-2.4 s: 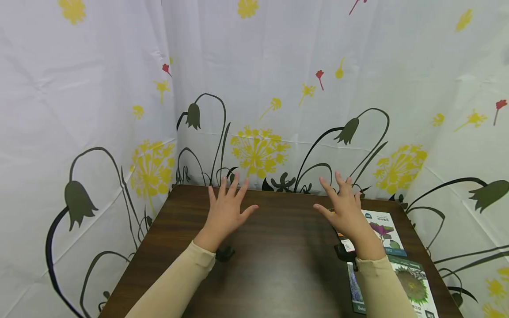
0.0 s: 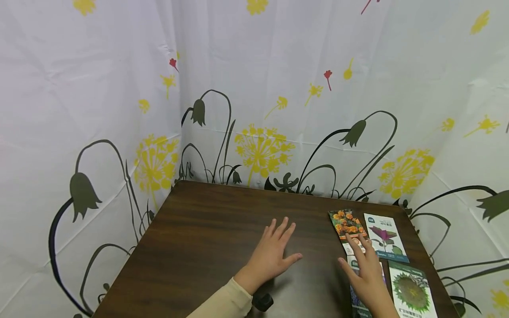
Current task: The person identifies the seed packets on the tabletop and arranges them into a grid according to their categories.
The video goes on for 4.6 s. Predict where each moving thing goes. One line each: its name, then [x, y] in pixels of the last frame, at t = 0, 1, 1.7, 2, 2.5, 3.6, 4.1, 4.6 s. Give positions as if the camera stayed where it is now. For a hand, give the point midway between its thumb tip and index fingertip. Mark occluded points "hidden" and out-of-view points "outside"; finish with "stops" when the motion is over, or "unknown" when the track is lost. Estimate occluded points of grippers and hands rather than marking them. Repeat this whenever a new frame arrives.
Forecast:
lavender seed packet: [367, 286] [367, 286] [368, 285] [368, 286] [366, 286] [338, 286] [318, 279] [307, 279]
left hand: [288, 236] [330, 280] [339, 284] [345, 291] [346, 303] [325, 302] [305, 284] [299, 296]
right hand: [330, 243] [348, 272] [350, 281] [349, 287] [344, 302] [328, 306] [310, 295] [300, 293]

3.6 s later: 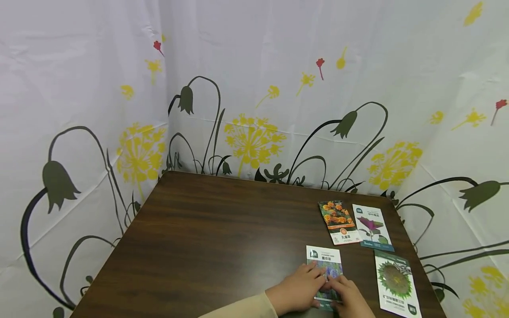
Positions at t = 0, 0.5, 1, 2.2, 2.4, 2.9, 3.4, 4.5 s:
lavender seed packet: [325, 276] [305, 270] [294, 269] [275, 258] [273, 256] [266, 249] [261, 242] [251, 222]
left hand: [312, 291] [294, 275] [288, 286] [270, 267] [267, 266] [262, 258] [256, 253] [245, 226]
right hand: [316, 295] [298, 285] [289, 283] [270, 268] [267, 265] [262, 259] [257, 249] [244, 228]

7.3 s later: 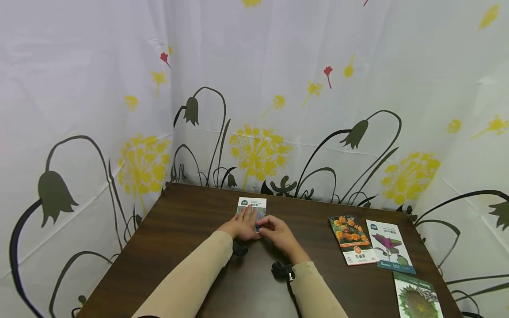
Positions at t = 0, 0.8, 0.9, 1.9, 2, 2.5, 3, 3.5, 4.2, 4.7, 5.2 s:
orange marigold seed packet: [352, 239] [352, 239] [352, 239] [352, 239] [352, 239] [352, 239] [351, 239] [341, 238] [329, 230] [322, 235] [308, 248]
right hand: [249, 225] [265, 216] [268, 215] [320, 210] [323, 211] [331, 214] [334, 223] [323, 232] [310, 226] [303, 227] [289, 238]

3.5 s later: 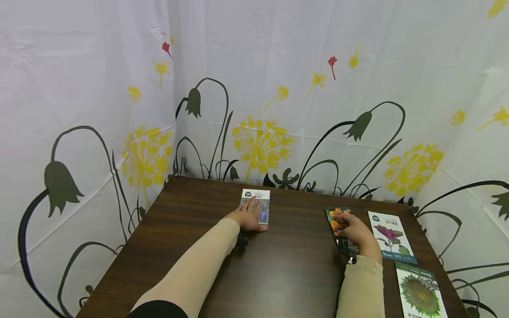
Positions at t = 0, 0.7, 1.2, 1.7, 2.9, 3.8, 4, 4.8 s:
orange marigold seed packet: [344, 230] [331, 223] [324, 227] [310, 240] [284, 257] [273, 268] [268, 270] [259, 268]
right hand: [326, 225] [313, 218] [305, 220] [291, 230] [266, 248] [254, 261] [251, 264] [249, 268]

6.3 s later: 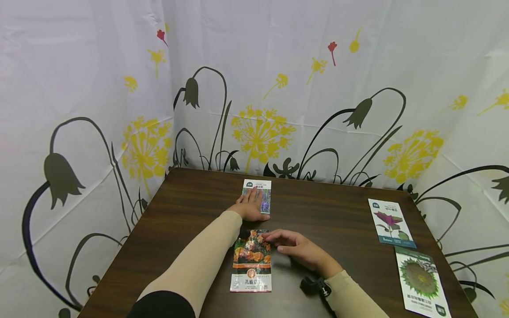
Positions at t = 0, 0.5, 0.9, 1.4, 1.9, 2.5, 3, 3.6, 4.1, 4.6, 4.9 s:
green sunflower seed packet: [420, 280] [420, 280] [420, 280] [420, 280] [420, 280] [420, 280] [412, 279] [397, 281] [389, 280] [383, 276] [376, 271]
right hand: [262, 242] [273, 235] [296, 236] [347, 237] [399, 240] [410, 250] [396, 259] [378, 258] [367, 257] [361, 258] [357, 260]

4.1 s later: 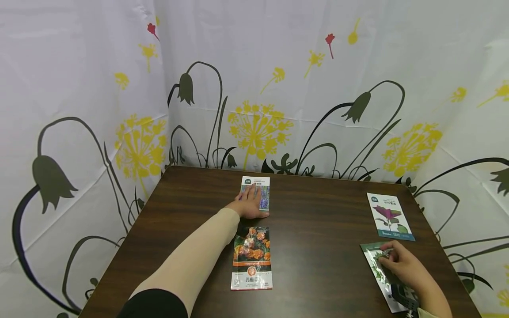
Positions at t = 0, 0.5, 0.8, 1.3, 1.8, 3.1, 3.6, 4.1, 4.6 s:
green sunflower seed packet: [390, 275] [384, 271] [377, 267] [370, 263] [356, 260] [332, 233] [325, 231] [309, 214] [305, 207]
right hand: [366, 252] [361, 253] [357, 255] [352, 254] [340, 251] [318, 243] [312, 237] [297, 221] [294, 215]

